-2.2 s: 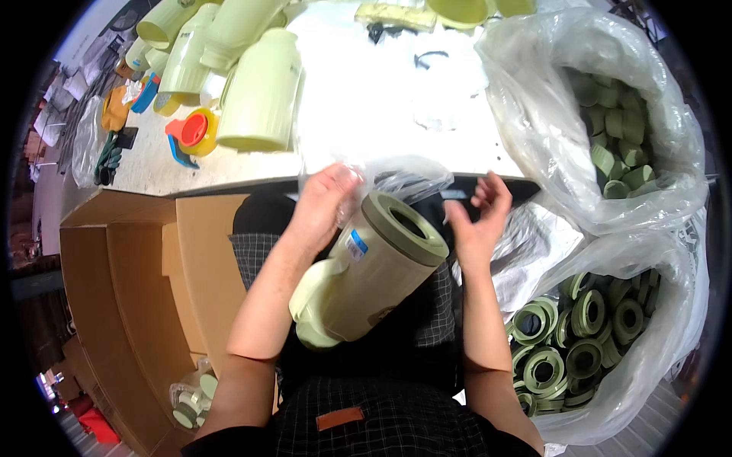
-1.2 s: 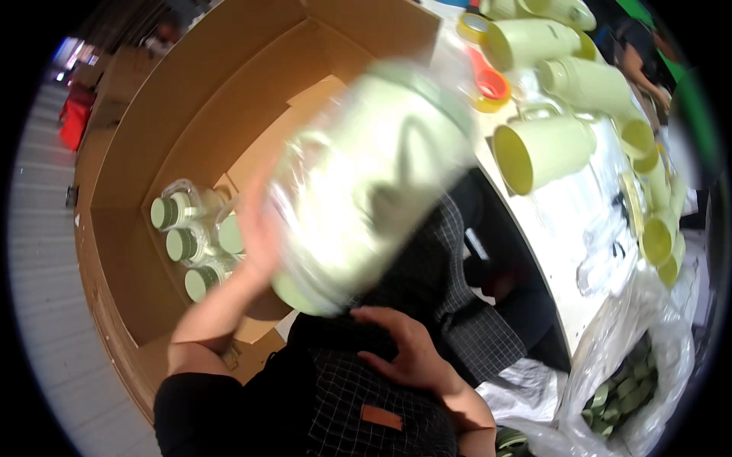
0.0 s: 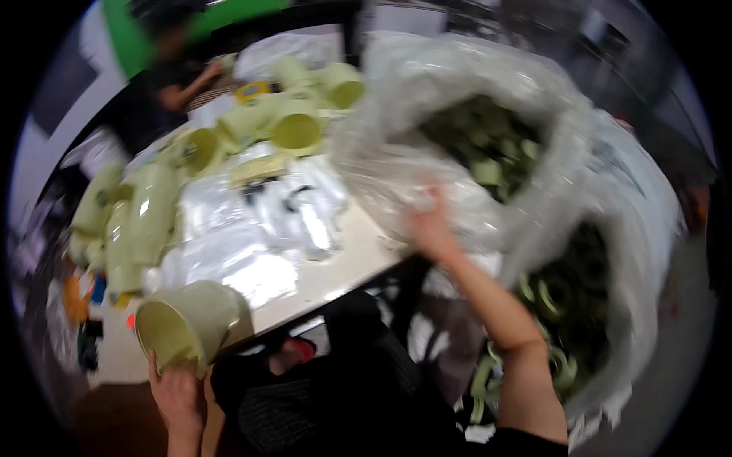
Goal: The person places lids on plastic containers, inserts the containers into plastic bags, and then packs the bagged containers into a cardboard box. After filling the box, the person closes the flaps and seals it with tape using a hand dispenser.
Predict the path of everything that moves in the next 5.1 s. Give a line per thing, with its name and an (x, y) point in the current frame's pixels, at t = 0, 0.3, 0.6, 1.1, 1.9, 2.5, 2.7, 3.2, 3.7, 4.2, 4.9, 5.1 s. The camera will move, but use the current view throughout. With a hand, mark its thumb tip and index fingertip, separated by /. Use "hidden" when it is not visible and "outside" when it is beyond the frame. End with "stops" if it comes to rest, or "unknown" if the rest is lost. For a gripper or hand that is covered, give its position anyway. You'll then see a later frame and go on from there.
light green thermos jug: (194, 323) (242, 323) (277, 323) (295, 308) (270, 368) (315, 395) (338, 390) (362, 402) (337, 419) (335, 414) (327, 385) (344, 387)
green cup-shaped cap: hidden (497, 181) (489, 180) (505, 167) (365, 344) (347, 454) (347, 451) (333, 453) (319, 455) (307, 456) hidden hidden
green ring-shaped lid: hidden hidden hidden hidden hidden (513, 350) (511, 340) (421, 340) (363, 394) (352, 375) (370, 368) (374, 361)
left hand: (197, 370)/(195, 364) (179, 345)/(186, 336) (216, 347)/(226, 337) (234, 339)/(245, 329) (216, 417)/(226, 412) (271, 391)/(274, 375) (296, 398)/(294, 376) (325, 421)/(329, 401) (325, 428)/(323, 409) (363, 441)/(346, 421) (266, 280)/(265, 281) (247, 268)/(256, 270)
right hand: (403, 221)/(413, 194) (491, 168)/(512, 175) (494, 166)/(497, 174) (494, 164)/(512, 174) (371, 330)/(352, 316) (464, 357)/(464, 343) (508, 349)/(521, 333) (435, 372)/(433, 334) (391, 423)/(373, 387) (359, 377)/(356, 354) (359, 341)/(348, 335) (351, 328)/(340, 331)

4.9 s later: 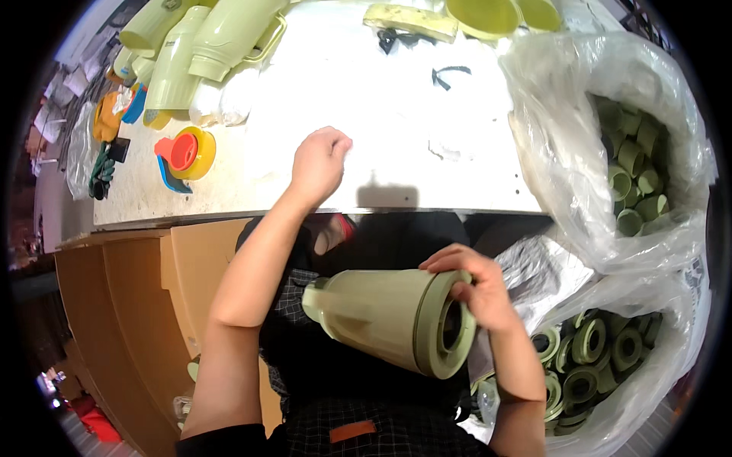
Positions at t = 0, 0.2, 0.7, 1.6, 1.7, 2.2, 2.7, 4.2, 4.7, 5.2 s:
light green thermos jug: (383, 319) (402, 330) (407, 329) (164, 290) (162, 308) hidden hidden (192, 352) stops
light green thermos jug: (484, 16) (484, 16) (484, 16) (484, 16) (484, 16) (484, 16) (455, 51) (344, 264) (404, 311) (384, 314)
green cup-shaped cap: hidden hidden hidden (195, 380) (153, 367) hidden hidden (191, 359) stops
green ring-shaped lid: (446, 323) (453, 315) (444, 311) (126, 207) (163, 258) hidden hidden hidden hidden hidden
green ring-shaped lid: hidden hidden hidden hidden hidden hidden hidden hidden (504, 351) (527, 343)
clear plastic bag: (332, 131) (318, 128) (411, 186) (162, 278) (163, 301) hidden hidden (189, 341) stops
left hand: (346, 143)/(343, 144) (330, 121)/(340, 127) (389, 202)/(392, 211) (166, 350)/(157, 335) (165, 332)/(164, 324) (181, 337)/(173, 343) (354, 205)/(359, 161) (230, 312)/(246, 304) (384, 335)/(372, 277) (342, 329)/(346, 302)
right hand: (450, 283)/(433, 263) (444, 258)/(425, 253) (458, 218)/(458, 204) (292, 414)/(251, 371) (280, 387)/(246, 349) (494, 34)/(516, 9) (426, 86)/(419, 62) (448, 306)/(432, 276) (492, 350)/(513, 344) (523, 365)/(541, 348)

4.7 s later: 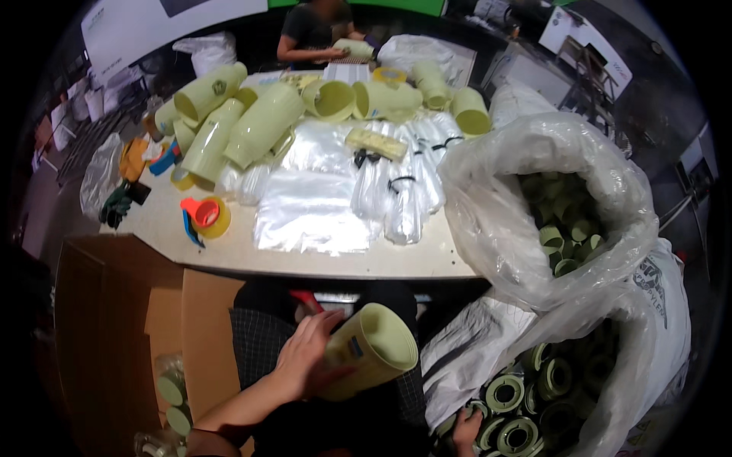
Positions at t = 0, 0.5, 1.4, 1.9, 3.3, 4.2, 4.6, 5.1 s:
light green thermos jug: (364, 352) (348, 358) (348, 372) (354, 366) (356, 367) (328, 361) (145, 329) (171, 311)
green cup-shaped cap: hidden hidden hidden hidden hidden hidden (124, 354) (167, 293)
green ring-shaped lid: (471, 414) (489, 394) (390, 349) (397, 336) (392, 357) (353, 317) hidden hidden
clear plastic bag: hidden hidden hidden hidden (337, 228) (348, 336) (146, 324) (178, 317)
left hand: (348, 366)/(339, 315) (315, 360)/(318, 342) (315, 375)/(324, 356) (338, 395)/(331, 366) (361, 260)/(365, 263) (288, 401)/(274, 373) (128, 326)/(134, 318) (164, 329)/(167, 328)
right hand: (457, 411)/(479, 403) (487, 409)/(502, 392) (381, 386)/(382, 346) (387, 360)/(387, 333) (371, 284)/(373, 280) (338, 414)/(334, 390) (298, 407)/(283, 381) (335, 376)/(331, 368)

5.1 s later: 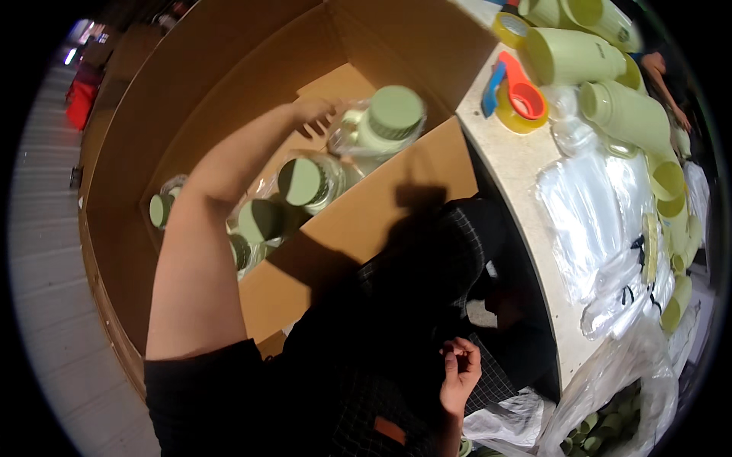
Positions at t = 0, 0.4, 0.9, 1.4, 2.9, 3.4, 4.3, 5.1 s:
light green thermos jug: hidden hidden hidden hidden (528, 336) (506, 349) (509, 388) (518, 393)
green cup-shaped cap: hidden hidden hidden hidden hidden hidden outside (461, 401)
left hand: (335, 117)/(336, 116) (232, 226)/(245, 208) (241, 241)/(255, 220) (236, 244)/(257, 224) (560, 259)/(560, 271) (514, 288)/(514, 293) (479, 280)/(487, 289) (515, 391)/(534, 365)
right hand: (450, 351)/(455, 341) (452, 356)/(457, 346) (425, 361)/(428, 355) (433, 348)/(436, 341) (595, 321)/(594, 300) (632, 369)/(637, 375) outside (493, 433)/(509, 440)

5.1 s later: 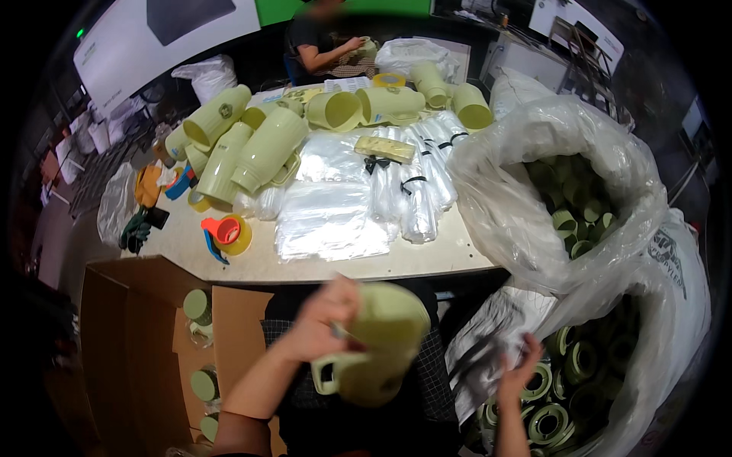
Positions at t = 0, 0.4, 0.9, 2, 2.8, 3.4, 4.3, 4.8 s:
light green thermos jug: (377, 345) (368, 349) (396, 365) (393, 364) (392, 372) (398, 370) (391, 367) (392, 380)
green cup-shaped cap: (374, 391) (358, 399) (345, 396) (347, 393) hidden hidden (333, 396) hidden
green ring-shaped lid: hidden hidden hidden (505, 425) (418, 346) (423, 338) (416, 331) (427, 352)
left hand: (365, 348)/(356, 323) (350, 350)/(336, 318) (352, 366)/(361, 347) (347, 360)/(358, 345) (351, 375)/(359, 359) (374, 396)/(366, 370) (400, 336)/(394, 313) (346, 236)/(344, 240)
right hand: (502, 355)/(527, 336) (498, 412)/(511, 401) (491, 415)/(503, 404) (506, 424)/(513, 412) (414, 386)/(413, 343) (417, 356)/(417, 327) (417, 334)/(414, 319) (419, 333)/(413, 312)

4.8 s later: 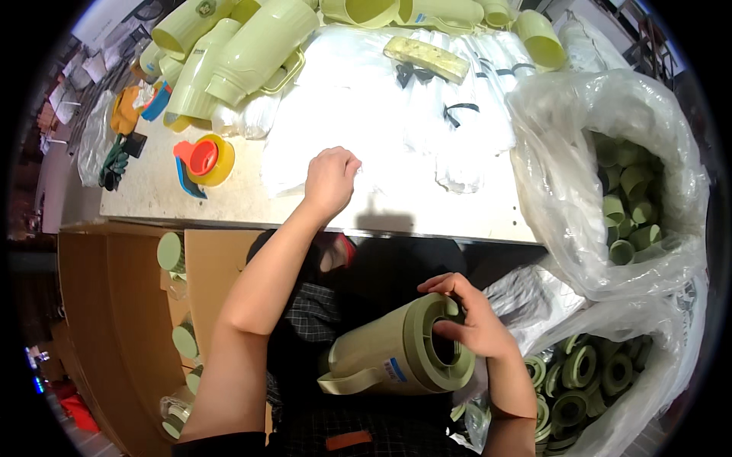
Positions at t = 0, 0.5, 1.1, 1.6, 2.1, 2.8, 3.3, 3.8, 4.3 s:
light green thermos jug: (391, 352) (396, 335) (396, 335) (396, 335) (392, 318) (189, 368) hidden hidden hidden
light green thermos jug: (263, 48) (263, 48) (263, 48) (263, 48) (263, 48) (263, 48) (263, 48) (263, 48) (247, 58)
green ring-shaped lid: (440, 342) (438, 330) (438, 330) (438, 330) (423, 302) hidden hidden hidden hidden
clear plastic bag: (332, 149) (372, 158) (402, 201) (410, 217) (417, 291) (190, 367) hidden hidden hidden
left hand: (356, 162)/(352, 166) (429, 225)/(431, 232) (409, 248)/(416, 242) (392, 254)/(397, 245) (346, 366)/(333, 319) (183, 391)/(195, 392) (181, 371)/(172, 366) (244, 85)/(215, 72) (246, 78)/(248, 68)
right hand: (435, 321)/(434, 290) (436, 230)/(436, 227) (462, 235)/(456, 232) (460, 245)/(461, 239) (431, 345)/(436, 329) (303, 391)/(277, 366) (564, 193)/(582, 180) (607, 169)/(605, 167) (475, 327)/(491, 303)

